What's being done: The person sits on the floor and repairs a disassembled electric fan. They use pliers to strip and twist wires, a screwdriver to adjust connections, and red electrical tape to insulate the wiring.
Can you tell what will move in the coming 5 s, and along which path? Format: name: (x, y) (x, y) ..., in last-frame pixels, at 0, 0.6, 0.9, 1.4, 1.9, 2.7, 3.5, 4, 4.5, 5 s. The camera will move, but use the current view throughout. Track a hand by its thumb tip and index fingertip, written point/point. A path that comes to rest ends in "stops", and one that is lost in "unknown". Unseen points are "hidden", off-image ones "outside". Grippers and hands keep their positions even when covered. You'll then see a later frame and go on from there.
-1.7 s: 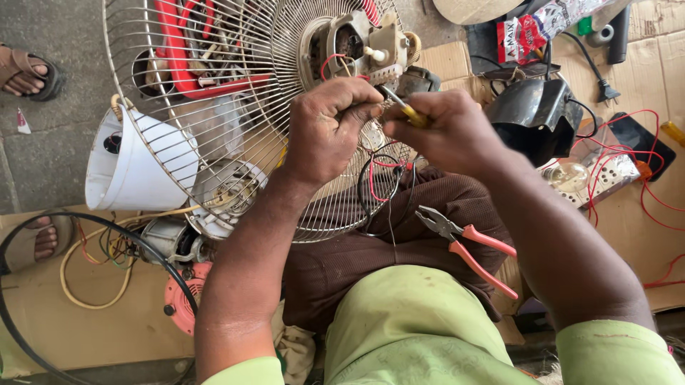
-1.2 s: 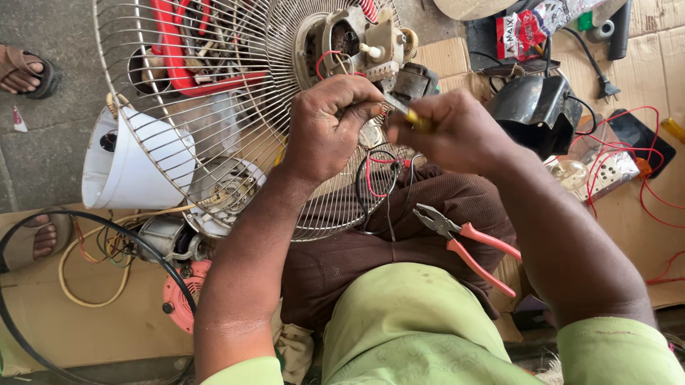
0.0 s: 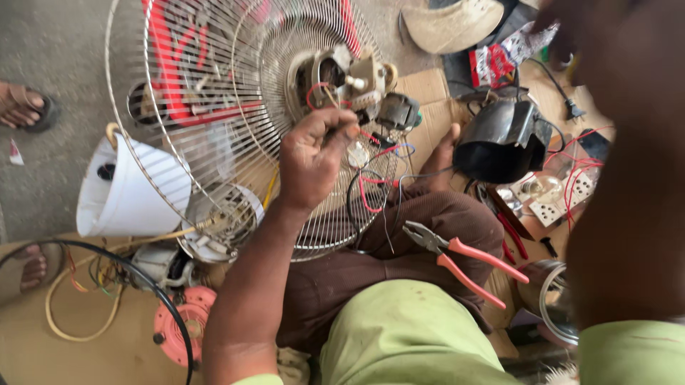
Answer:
yellow-handled screwdriver: (444, 159) (411, 220) (414, 241) (420, 211) (396, 106) (402, 154) (406, 155) (395, 156) (388, 160) (382, 166)
bunch of thin fan wires: (360, 130) (364, 169) (364, 169) (379, 191) (367, 162) (375, 151) (373, 148) (363, 162) (359, 165) (355, 166)
left hand: (355, 130)/(353, 120) (298, 148)/(293, 137) (398, 234)/(399, 210) (406, 220)/(406, 211) (368, 172)/(368, 162) (376, 146)/(375, 136) (375, 139)/(370, 128) (365, 168)/(367, 157) stops
right hand: (559, 19)/(552, 20) (397, 233)/(398, 229) (410, 250)/(405, 243) (423, 219)/(417, 209) (376, 111)/(378, 70) (382, 165)/(385, 166) (396, 156)/(396, 148) (378, 164)/(380, 163) (377, 169)/(376, 164) (374, 168)/(374, 165)

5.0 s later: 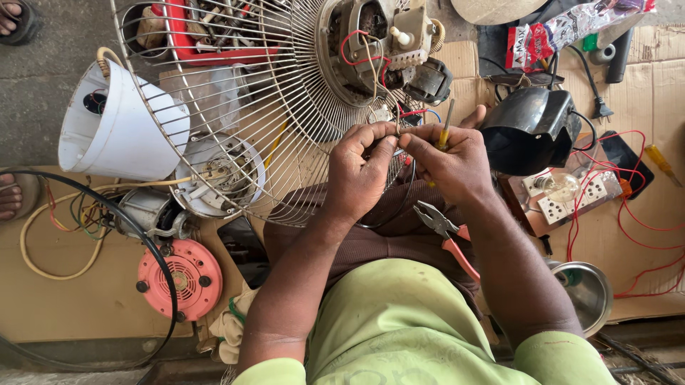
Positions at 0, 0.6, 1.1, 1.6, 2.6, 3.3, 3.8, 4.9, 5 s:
yellow-handled screwdriver: (444, 134) (447, 166) (454, 164) (450, 165) (484, 138) (425, 142) stops
pliers with pink-red handles: (452, 235) (452, 235) (452, 235) (452, 235) (452, 235) (452, 235) (482, 227) (482, 162) (482, 162)
bunch of thin fan wires: (397, 133) (402, 134) (408, 128) (410, 124) (420, 129) (426, 118) (417, 132) (419, 122) (419, 123)
left hand: (393, 141)/(396, 129) (394, 139)/(400, 134) (403, 135)/(408, 129) (403, 129)/(407, 127) (409, 134)/(413, 129) (415, 124)/(419, 120) (406, 133)/(410, 129) (414, 130)/(415, 131) (414, 132)/(415, 133)
right hand: (406, 142)/(405, 139) (427, 138)/(417, 140) (413, 139)/(419, 131) (429, 131)/(412, 135) (464, 129)/(465, 121) (511, 244)/(515, 246) (493, 287)/(479, 276) (481, 185)/(501, 171) (484, 184)/(501, 171)

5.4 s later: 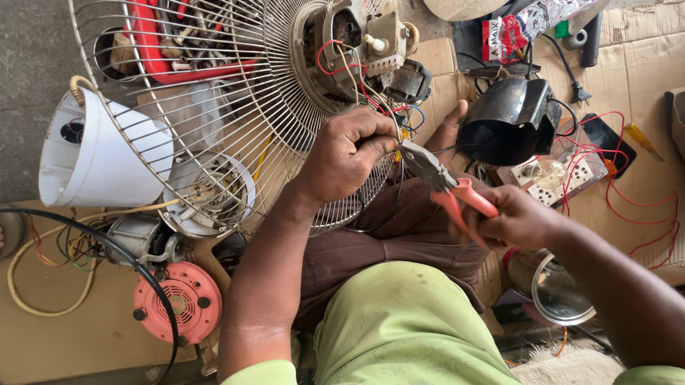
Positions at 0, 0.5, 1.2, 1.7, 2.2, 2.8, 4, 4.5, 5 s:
pliers with pink-red handles: (448, 188) (468, 181) (448, 254) (445, 246) (445, 246) (445, 246) (445, 246) (443, 242) (470, 170)
bunch of thin fan wires: (396, 128) (394, 129) (394, 123) (399, 127) (397, 126) (397, 99) (392, 99) (375, 98) (368, 111)
left hand: (392, 143)/(394, 137) (392, 143)/(395, 135) (389, 132)/(394, 126) (390, 137)/(397, 127) (401, 139)/(390, 100) (376, 113)/(399, 86) (376, 68)/(385, 68) (362, 91)/(364, 92) (355, 110)/(364, 107)
right hand: (472, 231)/(459, 225) (469, 223)/(472, 200) (482, 279)/(475, 272) (404, 151)/(411, 127) (406, 132)/(411, 124) (408, 98)/(408, 105) (434, 102)/(431, 112) (466, 270)/(479, 280) (492, 181)/(491, 162)

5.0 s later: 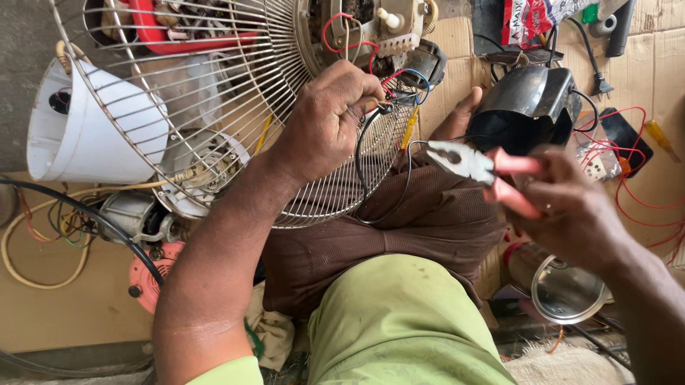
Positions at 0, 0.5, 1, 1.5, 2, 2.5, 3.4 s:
pliers with pink-red handles: (491, 174) (468, 121) (464, 115) (464, 133) (477, 151) (467, 123) (459, 163)
left hand: (371, 99)/(381, 97) (363, 101)/(377, 95) (361, 103)/(379, 98) (366, 105)/(385, 97) (364, 101)/(379, 97) (366, 103)/(380, 98) (363, 111)/(385, 104)
right hand: (513, 186)/(514, 165) (492, 150)/(502, 128) (489, 142)/(500, 123) (496, 158)/(495, 161) (504, 196)/(497, 173) (483, 160)/(492, 136) (515, 211)/(500, 202)

